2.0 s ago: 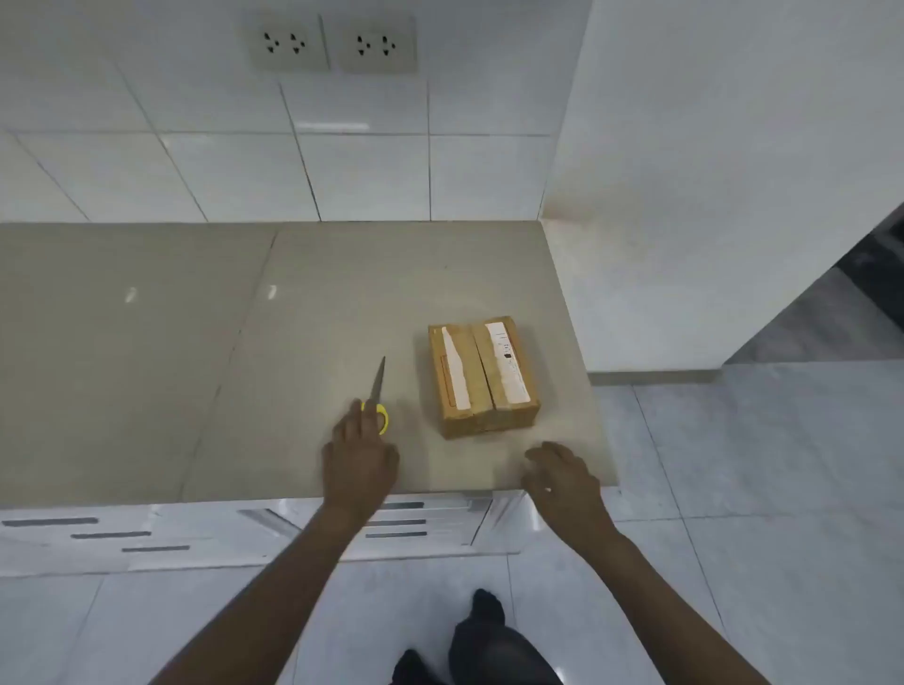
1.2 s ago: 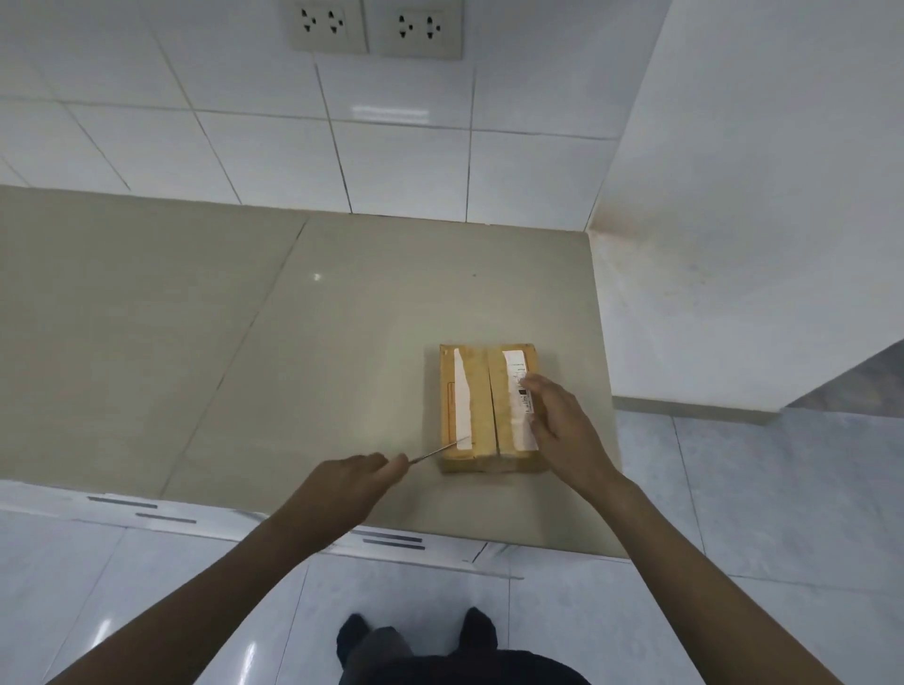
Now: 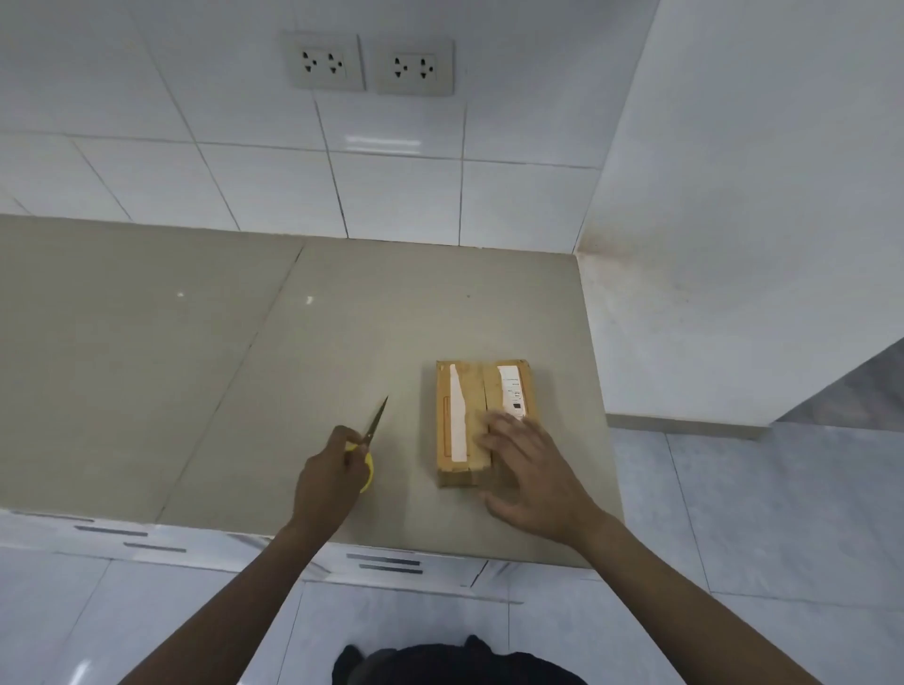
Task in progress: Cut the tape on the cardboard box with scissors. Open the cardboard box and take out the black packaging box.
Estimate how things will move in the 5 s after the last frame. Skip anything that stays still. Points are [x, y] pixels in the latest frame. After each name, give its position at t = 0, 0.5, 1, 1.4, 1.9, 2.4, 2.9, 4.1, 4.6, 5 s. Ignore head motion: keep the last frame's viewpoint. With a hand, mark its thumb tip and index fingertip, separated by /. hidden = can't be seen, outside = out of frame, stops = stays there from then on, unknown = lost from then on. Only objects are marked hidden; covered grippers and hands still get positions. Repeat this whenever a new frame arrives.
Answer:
yellow-handled scissors: [367, 442] [367, 470] stops
strip of clear packing tape: [482, 403] [482, 403] [506, 404] [674, 368] [653, 430] hidden hidden hidden hidden hidden
left hand: [360, 450]/[359, 446] [401, 437]/[401, 417] [498, 433]/[446, 383] [501, 438]/[448, 384] [503, 438]/[450, 383] [489, 433]/[452, 381] [391, 409]/[404, 375] [454, 487]/[428, 385] [452, 483]/[421, 386] [451, 476]/[423, 381]
right hand: [484, 489]/[479, 441] [493, 473]/[475, 444] [540, 405]/[515, 395] [665, 374]/[642, 363] [612, 430]/[599, 433] [545, 490]/[543, 464] [528, 423]/[537, 390] [509, 414]/[502, 379] [482, 401]/[499, 368] [487, 414]/[496, 375]

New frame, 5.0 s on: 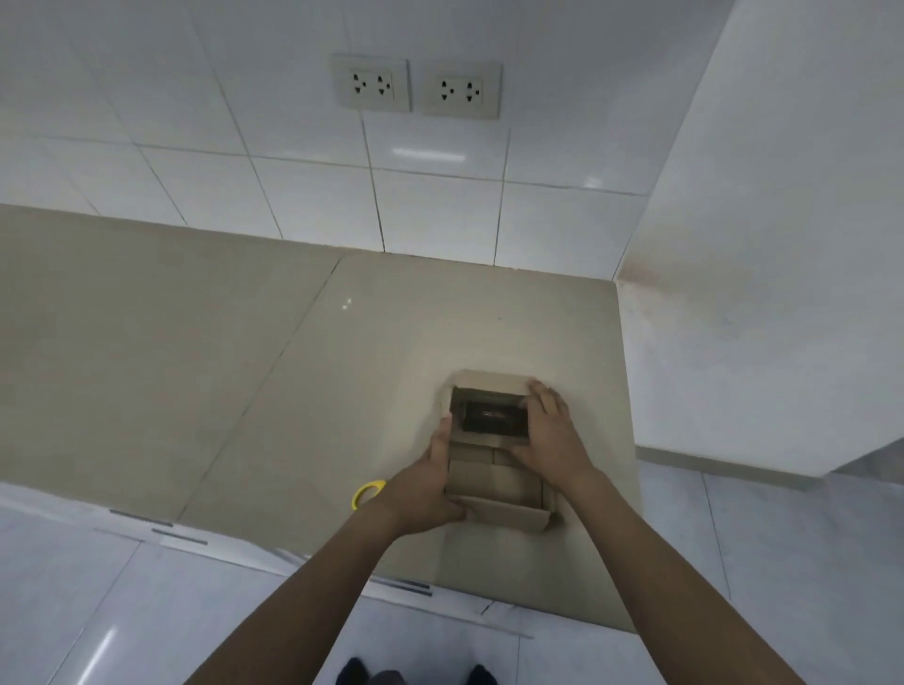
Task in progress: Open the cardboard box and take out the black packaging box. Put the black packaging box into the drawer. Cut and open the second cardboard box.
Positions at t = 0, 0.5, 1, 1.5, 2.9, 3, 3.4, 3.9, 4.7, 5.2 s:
yellow-handled scissors: [373, 491] [373, 491] [373, 491] [373, 491] [373, 491] [373, 491] [373, 491] [373, 491] [399, 513] [421, 530]
small black packaging box: [494, 417] [498, 430] [350, 546] [364, 520] [378, 606] [374, 601] hidden hidden hidden hidden
white drawer with dark handle: [398, 583] [398, 583] [398, 583] [380, 562] [357, 641] [362, 628] [373, 576] [380, 568] stops
left hand: [465, 508]/[444, 406] [468, 511]/[449, 407] [287, 601]/[297, 594] [340, 555]/[374, 562] [299, 645]/[348, 653] [304, 633]/[351, 638] [331, 576]/[387, 576] [348, 586]/[355, 613] [373, 520]/[373, 506] [380, 527]/[404, 522]
right hand: [508, 445]/[521, 404] [506, 453]/[524, 431] [368, 567]/[376, 525] [380, 531]/[394, 500] [401, 628]/[402, 609] [395, 634]/[398, 617] [382, 651]/[384, 634] [429, 620]/[441, 568] [505, 510]/[506, 489] [532, 418]/[519, 421]

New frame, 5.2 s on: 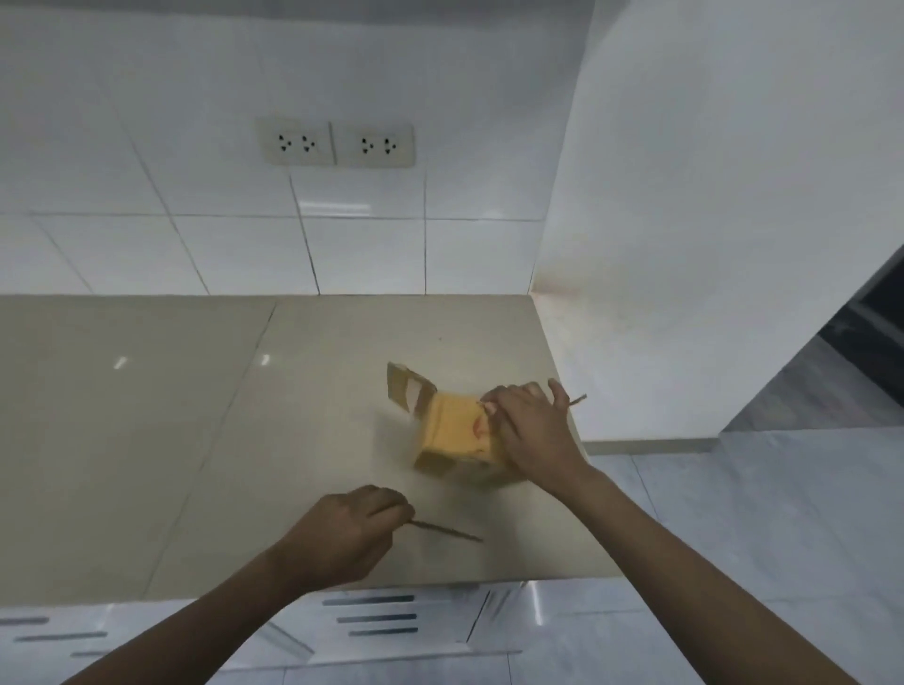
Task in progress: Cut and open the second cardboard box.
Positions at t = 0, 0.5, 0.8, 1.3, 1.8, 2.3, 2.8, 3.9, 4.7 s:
yellow-handled scissors: [417, 524] [409, 410] [366, 400] [369, 428] [395, 417] [367, 496] [337, 513] stops
brown cardboard box: [472, 431] [455, 442] [451, 439] [450, 417] [448, 419] [447, 416] [448, 420] [411, 410] [402, 424]
strip of clear packing tape: hidden [405, 424] [405, 424] [405, 424] [405, 424] [405, 424] [388, 410] [405, 301] hidden
left hand: [379, 528]/[399, 522] [381, 427]/[413, 399] [361, 419]/[374, 390] [360, 435]/[372, 429] [372, 426]/[394, 412] [326, 518]/[359, 498] [464, 389]/[486, 376] [366, 373]/[361, 384] [358, 390]/[353, 405]
right hand: [495, 401]/[484, 409] [505, 391]/[487, 384] [464, 442]/[465, 417] [469, 400]/[468, 399] [468, 403]/[466, 402] [465, 403]/[466, 399] [472, 418]/[471, 420] [530, 378]/[531, 366] [627, 489]/[640, 479]

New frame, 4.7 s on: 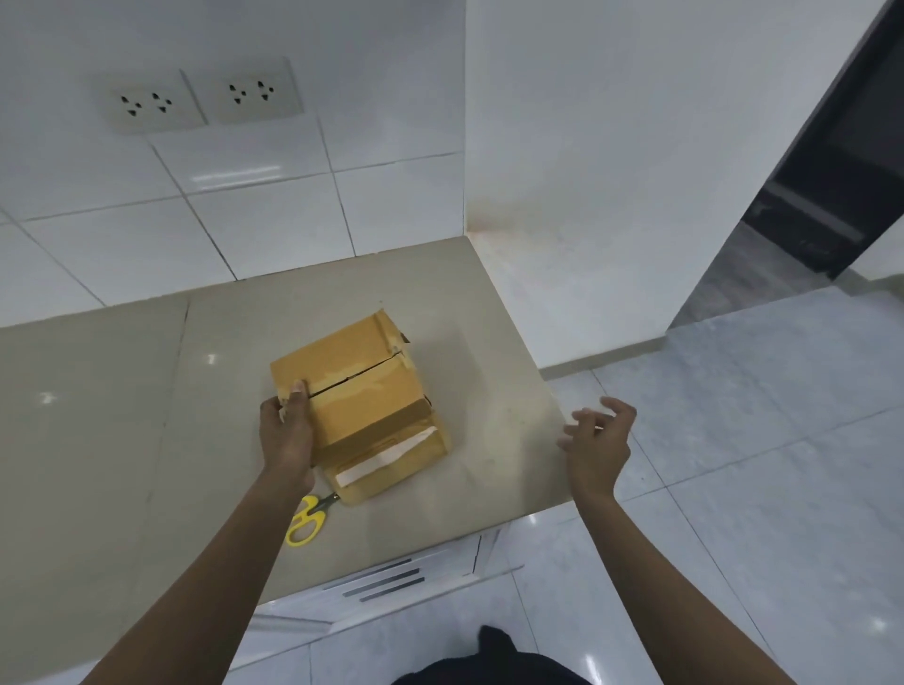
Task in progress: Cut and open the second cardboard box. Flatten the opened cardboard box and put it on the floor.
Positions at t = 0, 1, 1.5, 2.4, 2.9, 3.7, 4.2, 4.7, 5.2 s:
brown cardboard box: [357, 403] [381, 410] [387, 435] [387, 418] [377, 406] [367, 421] [371, 421] [366, 422] [449, 422]
left hand: [298, 380]/[298, 396] [330, 394]/[342, 404] [302, 418]/[349, 417] [388, 410]/[308, 382] [304, 408]/[329, 387] [337, 473]/[326, 435] [370, 418]/[354, 395] [287, 421]/[265, 435] [349, 393]/[354, 406]
right hand: [590, 414]/[601, 401] [441, 347]/[427, 370] [434, 371]/[435, 381] [419, 364]/[435, 328] [448, 334]/[423, 326] [453, 444]/[449, 396] [387, 408]/[397, 382] [421, 393]/[448, 359] [524, 397]/[538, 357]

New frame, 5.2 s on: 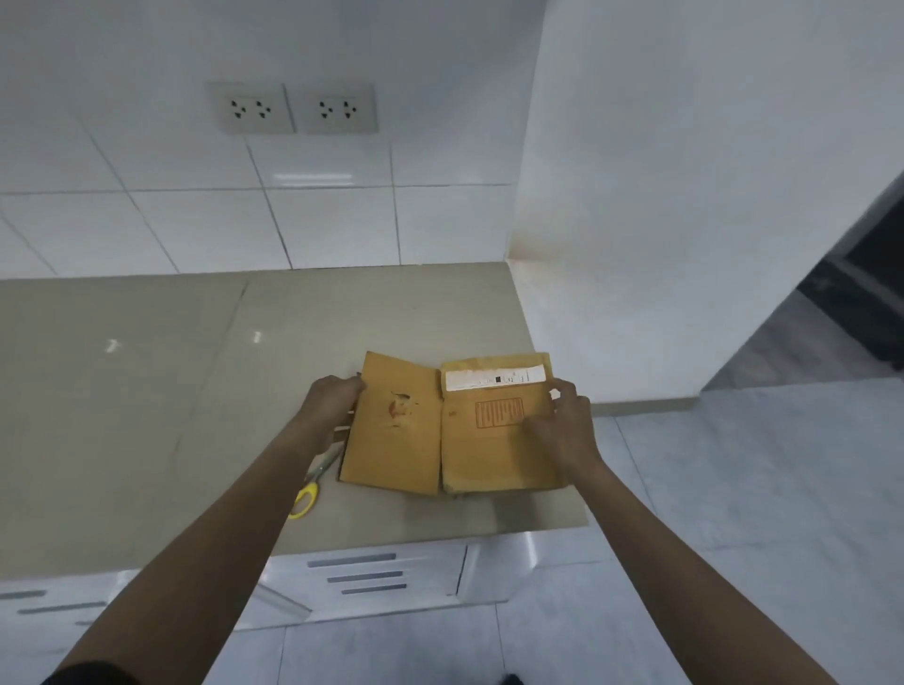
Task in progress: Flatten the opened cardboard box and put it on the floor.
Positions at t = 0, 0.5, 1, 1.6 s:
brown cardboard box: [451, 427] [635, 442] [739, 441] [664, 413]
left hand: [366, 382]/[368, 394] [541, 398]/[544, 409] [676, 410]/[669, 408] [636, 399]/[633, 402]
right hand: [527, 417]/[547, 383] [720, 433]/[735, 399] [801, 433]/[799, 410] [699, 402]/[693, 402]

